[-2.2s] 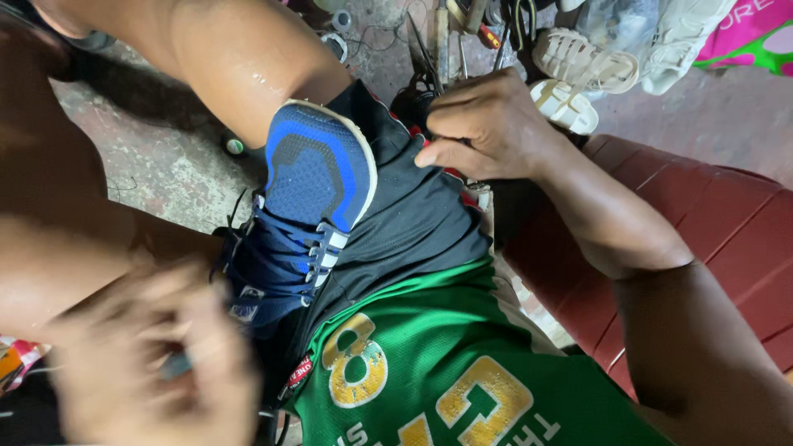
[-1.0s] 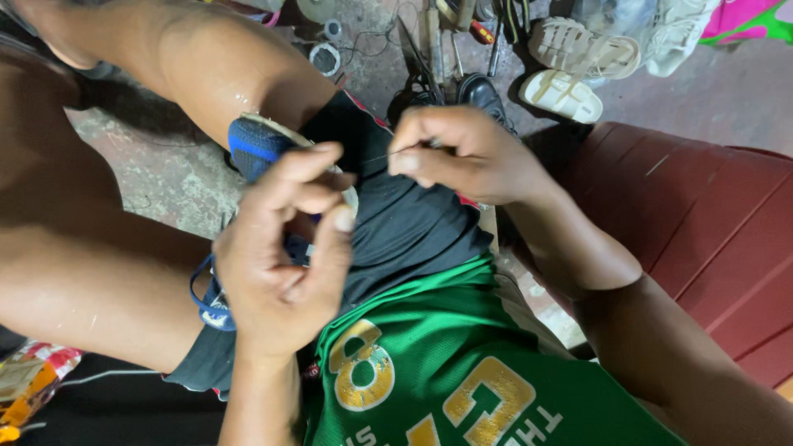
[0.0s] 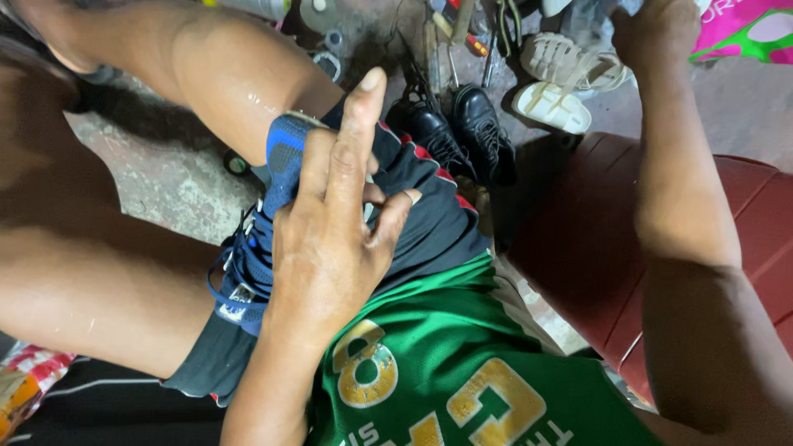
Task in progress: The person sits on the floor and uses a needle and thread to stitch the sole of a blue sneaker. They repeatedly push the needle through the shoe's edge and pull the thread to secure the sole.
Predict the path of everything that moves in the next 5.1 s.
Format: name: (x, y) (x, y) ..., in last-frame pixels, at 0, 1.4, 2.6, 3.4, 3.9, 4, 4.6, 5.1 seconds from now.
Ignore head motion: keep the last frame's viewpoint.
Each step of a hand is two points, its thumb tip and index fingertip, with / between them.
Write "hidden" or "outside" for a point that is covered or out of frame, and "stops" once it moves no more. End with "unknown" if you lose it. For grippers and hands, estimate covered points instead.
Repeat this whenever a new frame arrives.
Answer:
blue sneaker: (263, 217) (322, 192) (304, 195) (319, 195) (318, 186) (316, 184) (285, 217) (287, 222)
brass-handled stitching awl: hidden (387, 111) (376, 118) (386, 121) (384, 123) (388, 128) (419, 157) (372, 146)
left hand: (412, 198)/(366, 73) (311, 299)/(298, 281) (171, 350)/(201, 349) (222, 390)/(222, 401) (295, 282)/(292, 284) (293, 278)/(289, 278) (266, 283)/(275, 285) (268, 288)/(278, 290)
right hand: (621, 1)/(639, 1) (362, 144)/(348, 94) (349, 160)/(334, 96) (355, 147)/(350, 97) (355, 150)/(347, 98) (358, 155)/(348, 100) (402, 206)/(362, 98) (340, 215)/(318, 132)

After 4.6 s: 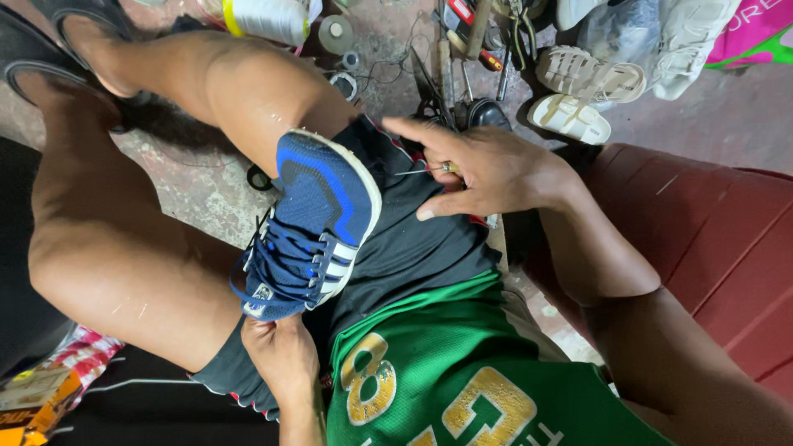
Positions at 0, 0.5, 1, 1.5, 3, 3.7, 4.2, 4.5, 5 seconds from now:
blue sneaker: (310, 225) (312, 229) (312, 228) (316, 228) (285, 311) (306, 289) (341, 245) (358, 235) (377, 225)
brass-handled stitching awl: (441, 168) (397, 157) (387, 152) (381, 154) (353, 344) (367, 311) (394, 253) (410, 225) (418, 208)
left hand: (290, 287)/(298, 290) (292, 292)/(301, 295) (299, 297)/(290, 282) (308, 292)/(304, 288) (339, 384)/(254, 242) (352, 348)/(269, 215) (386, 280)/(315, 167) (388, 247)/(334, 157) (404, 218)/(351, 149)
right hand: (424, 215)/(389, 112) (364, 222)/(346, 143) (348, 216)/(338, 140) (345, 188)/(342, 151) (372, 331)/(328, 335) (398, 298)/(358, 299) (419, 245)/(392, 236) (441, 227)/(413, 214) (437, 211)/(416, 198)

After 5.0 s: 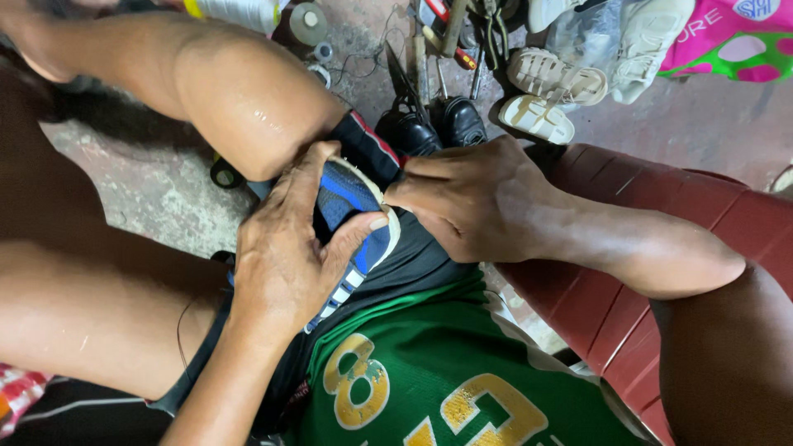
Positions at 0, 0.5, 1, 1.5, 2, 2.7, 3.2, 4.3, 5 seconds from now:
blue sneaker: (352, 223) (333, 233) (334, 224) (331, 228) (323, 231) (318, 234) (315, 235) (356, 224) (315, 241)
brass-handled stitching awl: (394, 204) (399, 201) (439, 154) hidden hidden hidden hidden (495, 185) (427, 182)
left hand: (380, 216)/(322, 141) (340, 217)/(284, 137) (255, 322)/(219, 286) (283, 295)/(256, 275) (273, 310)/(254, 292) (274, 301)/(270, 287) (259, 376)/(259, 376) (350, 288)/(350, 269) (319, 258)/(321, 236)
right hand: (414, 207)/(392, 194) (394, 188)/(390, 188) (423, 162)/(419, 150) (436, 162)/(420, 122) (317, 269)/(312, 248) (322, 254)/(320, 235) (317, 254)/(315, 233) (312, 353)/(287, 348) (415, 220)/(408, 187)

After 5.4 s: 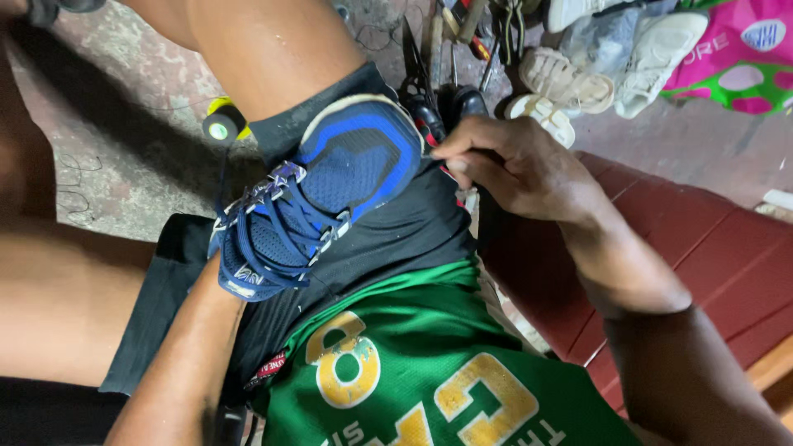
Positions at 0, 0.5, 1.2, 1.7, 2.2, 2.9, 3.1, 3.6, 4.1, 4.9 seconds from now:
blue sneaker: (320, 198) (312, 189) (309, 197) (310, 188) (313, 207) (307, 222) (298, 217) (374, 162) (369, 179) (302, 221)
brass-handled stitching awl: (440, 154) (430, 144) (417, 153) (407, 136) (406, 150) (421, 149) (426, 149) (418, 143) (448, 148) (440, 161)
thin dark thread: hidden hidden hidden hidden hidden hidden (412, 145) (408, 140) (432, 138) (428, 141)
left hand: (322, 209)/(327, 188) (321, 202)/(327, 182) (318, 198)/(326, 176) (321, 199)/(329, 178) (313, 221)/(320, 199) (202, 315)/(229, 283) (155, 341)/(197, 294) (428, 174)/(413, 83) (442, 180)/(428, 114) (435, 138)/(428, 122)
right hand: (457, 159)/(439, 158) (454, 135)/(450, 136) (433, 147)/(433, 147) (416, 137)/(414, 129) (404, 160)/(423, 136) (433, 142)/(497, 123) (437, 153)/(491, 135) (438, 143)/(477, 150) (469, 149)/(491, 151) (436, 184)/(410, 143)

